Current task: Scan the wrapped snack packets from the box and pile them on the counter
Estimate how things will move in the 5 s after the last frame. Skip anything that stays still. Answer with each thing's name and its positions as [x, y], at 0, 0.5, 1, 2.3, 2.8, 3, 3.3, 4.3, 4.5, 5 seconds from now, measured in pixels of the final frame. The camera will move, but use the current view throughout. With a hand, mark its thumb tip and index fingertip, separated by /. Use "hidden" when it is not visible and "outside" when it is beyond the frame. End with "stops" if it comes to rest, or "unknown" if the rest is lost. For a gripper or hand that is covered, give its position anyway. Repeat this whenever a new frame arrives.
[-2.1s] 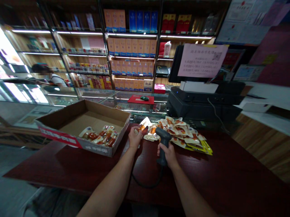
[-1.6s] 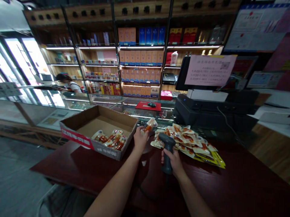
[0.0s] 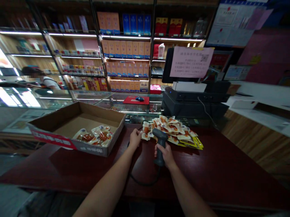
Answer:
dark handheld barcode scanner: [160, 144] [160, 144] [159, 145] [137, 139] [131, 141] [149, 143] [160, 146] stops
wrapped sausage snack packet: [146, 130] [136, 133] [137, 133] [102, 123] hidden hidden hidden hidden hidden hidden
left hand: [141, 133]/[139, 135] [127, 132]/[126, 133] [127, 133]/[126, 133] [92, 125]/[91, 124] [97, 126]/[95, 120] [129, 131]/[131, 129] [145, 134]/[140, 134] [135, 136]/[133, 131] stops
right hand: [156, 143]/[157, 143] [156, 143]/[157, 144] [154, 144]/[156, 144] [133, 139]/[135, 138] [127, 142]/[129, 141] [144, 144]/[146, 144] [156, 146]/[156, 143] stops

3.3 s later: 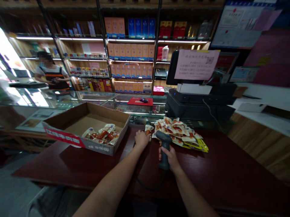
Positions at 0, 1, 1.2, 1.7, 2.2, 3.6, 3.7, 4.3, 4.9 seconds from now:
dark handheld barcode scanner: [165, 146] [164, 146] [165, 146] [165, 147] [151, 143] [167, 145] [164, 146] stops
wrapped sausage snack packet: [148, 131] [141, 132] [143, 133] [143, 134] [122, 123] [113, 138] stops
left hand: [149, 134]/[144, 134] [140, 136]/[138, 132] [141, 137]/[139, 132] [141, 138]/[139, 133] [119, 127]/[118, 123] [145, 131]/[144, 133] stops
right hand: [161, 146]/[161, 144] [160, 146]/[161, 144] [160, 145]/[162, 145] [161, 146]/[162, 145] [147, 142]/[148, 142] [162, 145]/[163, 144] [161, 147]/[161, 144] [158, 149]/[159, 147] [158, 149]/[159, 146]

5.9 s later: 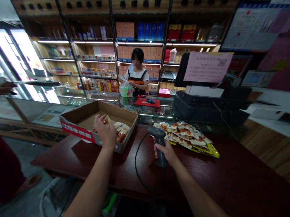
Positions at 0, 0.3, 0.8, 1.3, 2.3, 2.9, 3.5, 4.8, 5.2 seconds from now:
dark handheld barcode scanner: [159, 142] [167, 143] [180, 146] [176, 148] [174, 147] [150, 141] [178, 146] [180, 149] [180, 150]
wrapped sausage snack packet: hidden hidden [158, 129] [160, 129] [156, 128] [118, 124] [115, 122] stops
left hand: [110, 124]/[107, 116] [140, 124]/[140, 120] [159, 134]/[156, 135] [156, 131]/[156, 132] [149, 126]/[151, 128] [108, 122]/[107, 117] [156, 130]/[153, 132] [148, 129]/[147, 131] [148, 129]/[148, 130]
right hand: [155, 144]/[156, 142] [163, 144]/[165, 145] [176, 146]/[176, 148] [172, 148]/[172, 145] [170, 147]/[169, 144] [145, 143]/[146, 140] [173, 146]/[174, 148] [175, 149]/[176, 147] [176, 149]/[176, 148]

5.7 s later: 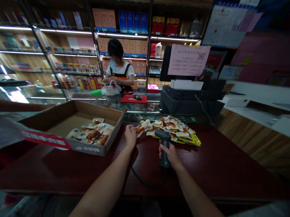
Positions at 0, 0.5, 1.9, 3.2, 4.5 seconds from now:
dark handheld barcode scanner: [164, 145] [143, 137] [160, 144] [160, 145] [137, 141]
wrapped sausage snack packet: [142, 128] [115, 119] hidden hidden hidden
wrapped sausage snack packet: hidden [136, 134] [141, 128] [144, 128] [110, 127]
left hand: [132, 127]/[133, 127] [104, 122]/[108, 118] [134, 129]/[134, 132] [139, 129]/[139, 131] [97, 127]/[97, 122]
right hand: [160, 144]/[160, 142] [138, 139]/[141, 139] [157, 144]/[157, 141] [156, 146]/[156, 143] [132, 143]/[134, 142]

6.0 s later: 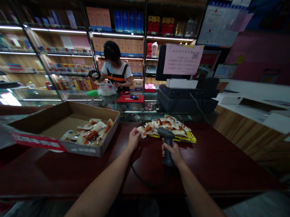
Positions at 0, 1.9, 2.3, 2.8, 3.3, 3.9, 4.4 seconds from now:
dark handheld barcode scanner: [168, 142] [119, 138] [122, 139] [166, 138] [163, 140] [164, 140] [166, 139]
wrapped sausage snack packet: [147, 129] [87, 125] hidden hidden hidden hidden hidden
wrapped sausage snack packet: hidden hidden hidden [149, 127] [142, 126] [145, 128] [145, 126]
left hand: [143, 132]/[139, 133] [78, 130]/[75, 129] [88, 129]/[78, 120] [148, 130]/[145, 134] [138, 127]/[137, 129] stops
right hand: [164, 143]/[163, 140] [112, 140]/[115, 139] [116, 141]/[119, 141] [162, 139]/[162, 138] [159, 141]/[159, 138] [160, 139]/[162, 140] [162, 139]/[163, 139]

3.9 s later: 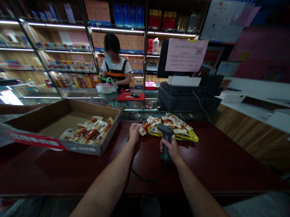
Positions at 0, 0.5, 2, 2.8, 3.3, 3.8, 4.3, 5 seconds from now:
dark handheld barcode scanner: [166, 139] [168, 138] [148, 138] [148, 135] [184, 140] [180, 141] [179, 141] [176, 144]
wrapped sausage snack packet: hidden hidden hidden hidden [157, 122] [153, 122] [149, 122] [149, 128]
right hand: [161, 138]/[163, 139] [163, 138]/[165, 138] [143, 138]/[144, 136] [144, 136]/[145, 134] [180, 140]/[180, 140] [177, 141]/[177, 142] [176, 142]/[176, 142] [172, 143]/[172, 141]

